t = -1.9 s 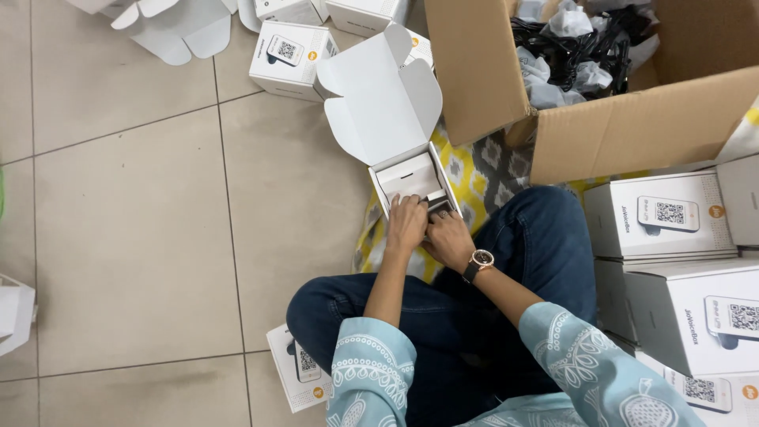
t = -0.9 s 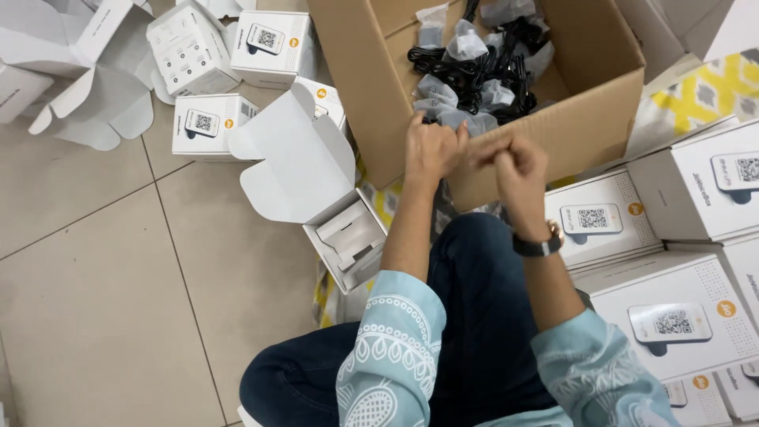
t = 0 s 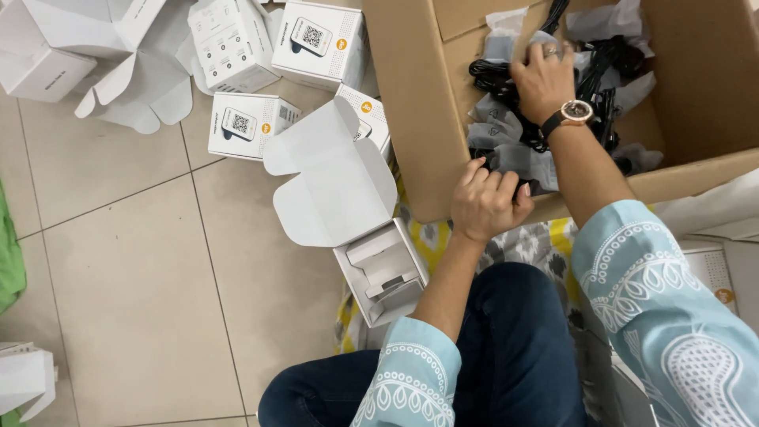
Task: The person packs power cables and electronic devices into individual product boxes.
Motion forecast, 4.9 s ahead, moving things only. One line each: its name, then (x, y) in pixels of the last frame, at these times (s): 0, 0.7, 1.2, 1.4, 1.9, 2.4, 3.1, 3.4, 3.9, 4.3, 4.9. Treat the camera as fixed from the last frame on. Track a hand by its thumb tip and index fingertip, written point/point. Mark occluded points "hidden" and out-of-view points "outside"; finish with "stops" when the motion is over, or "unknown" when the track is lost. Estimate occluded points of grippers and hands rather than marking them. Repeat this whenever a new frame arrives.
coiled black power cable: (548, 53) (552, 60) (455, 298) (412, 343) (373, 356) (332, 353) stops
plastic-wrapped power adapter: (540, 45) (530, 66) (446, 253) (412, 296) (418, 323) (414, 322) (413, 316) (396, 337) (396, 322) (394, 317) (393, 283)
left hand: (525, 184)/(510, 188) (530, 195)/(517, 197) (446, 297)/(447, 284) (364, 335)/(364, 329) (378, 349)/(368, 338) (397, 349)/(389, 319) (421, 337)/(414, 323) (384, 345)/(373, 329) (412, 359)/(367, 312) (405, 339)/(376, 315) (398, 294)/(379, 267)
right hand: (520, 88)/(521, 70) (528, 70)/(547, 60) (455, 266)/(466, 222) (416, 314)/(428, 270) (426, 323)/(422, 290) (425, 307)/(417, 306) (412, 313)/(407, 310) (413, 328)/(387, 318) (399, 340)/(398, 312) (399, 330)/(403, 296) (411, 313)/(411, 270)

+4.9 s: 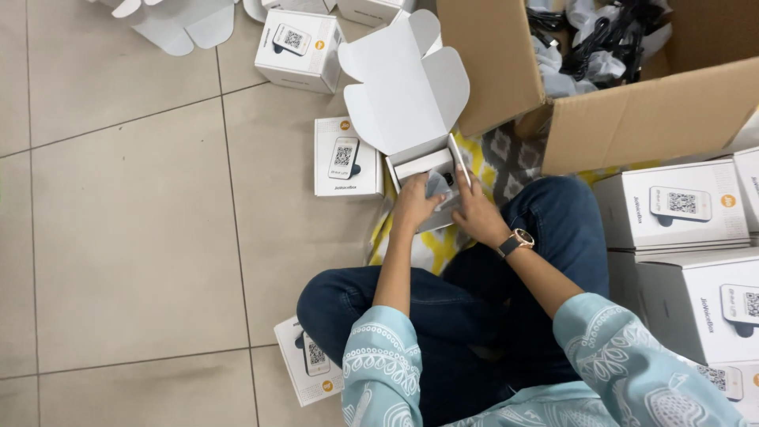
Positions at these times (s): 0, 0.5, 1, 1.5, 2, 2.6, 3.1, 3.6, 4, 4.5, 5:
left hand: (441, 195)/(426, 168) (432, 189)/(416, 163) (426, 185)/(418, 162) (434, 199)/(431, 201) (422, 171)/(411, 160) (425, 173)/(408, 156) (398, 168)/(377, 148) (420, 207)/(412, 191) (423, 206)/(416, 198) (423, 199)/(399, 183) (453, 268)/(441, 245)
right hand: (454, 211)/(462, 164) (452, 213)/(461, 165) (452, 212)/(462, 164) (451, 211)/(476, 159) (449, 215)/(465, 165) (452, 213)/(460, 165) (449, 210)/(459, 159) (468, 178)/(467, 171) (472, 186)/(469, 175) (466, 200)/(465, 193) (480, 301)/(469, 279)

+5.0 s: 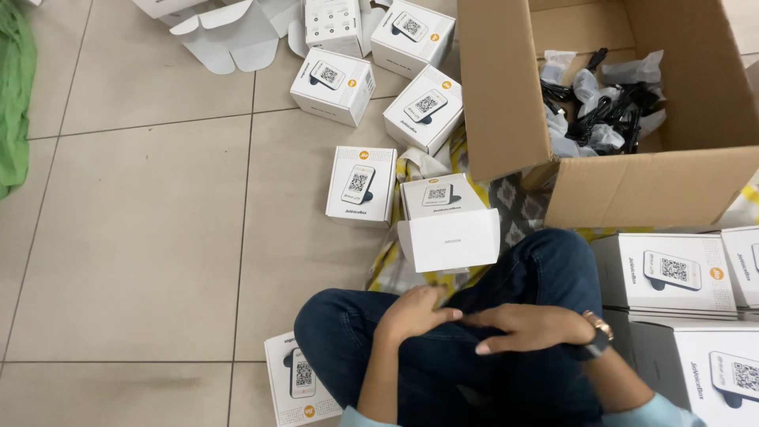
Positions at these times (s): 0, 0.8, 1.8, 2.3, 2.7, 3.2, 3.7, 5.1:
white product box with QR picture: (445, 219) (440, 213) (443, 218) (444, 218) (440, 207) (439, 214) (442, 202) outside
left hand: (456, 303)/(446, 281) (439, 242)/(429, 233) (449, 258)/(433, 240) (449, 257)/(422, 241) (446, 255)/(427, 231) (425, 233)/(422, 235) (424, 241)/(400, 221) (690, 247)/(681, 230)
right hand: (480, 338)/(470, 316) (451, 237)/(472, 234) (459, 237)/(477, 234) (453, 243)/(469, 233) (453, 255)/(474, 226) (454, 246)/(470, 234) (471, 238)/(470, 221) (665, 293)/(757, 284)

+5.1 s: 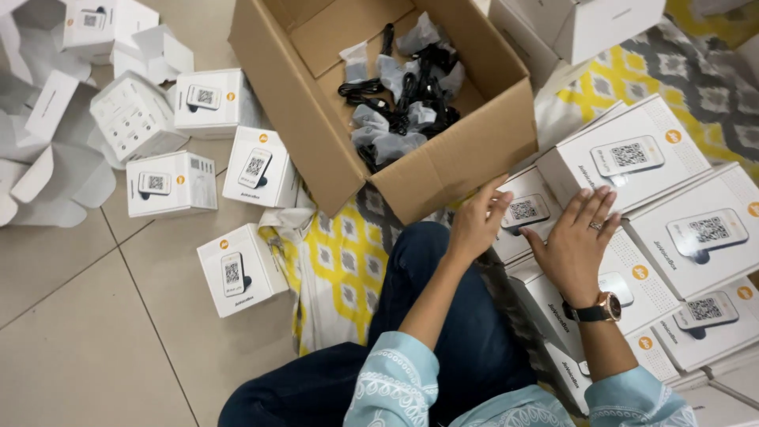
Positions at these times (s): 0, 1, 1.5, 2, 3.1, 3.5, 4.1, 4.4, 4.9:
white product box with QR picture: (240, 270) (234, 269) (225, 276) (322, 262) (335, 270) (330, 261) (357, 275) (343, 291) (338, 275)
left hand: (508, 196)/(502, 177) (242, 282)/(238, 301) (220, 293)/(228, 298) (307, 289)/(304, 293) (352, 317)/(365, 308) (333, 310)/(354, 299) (372, 335)/(403, 334) (343, 330)/(367, 320) (350, 272)/(327, 253)
right hand: (524, 233)/(584, 191) (250, 294)/(265, 261) (258, 297)/(269, 256) (346, 264)/(351, 263) (352, 267)/(358, 248) (392, 266)/(379, 268) (400, 280)/(393, 300) (377, 331)/(374, 335) (361, 317)/(355, 283)

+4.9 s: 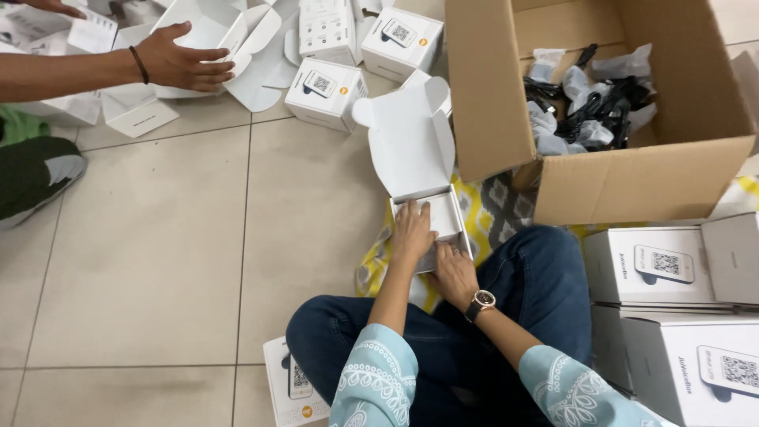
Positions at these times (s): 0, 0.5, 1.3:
left hand: (439, 230)/(427, 203) (430, 245)/(432, 242) (427, 245)/(429, 236)
right hand: (428, 274)/(438, 241) (430, 277)/(439, 267) (426, 275)/(433, 266)

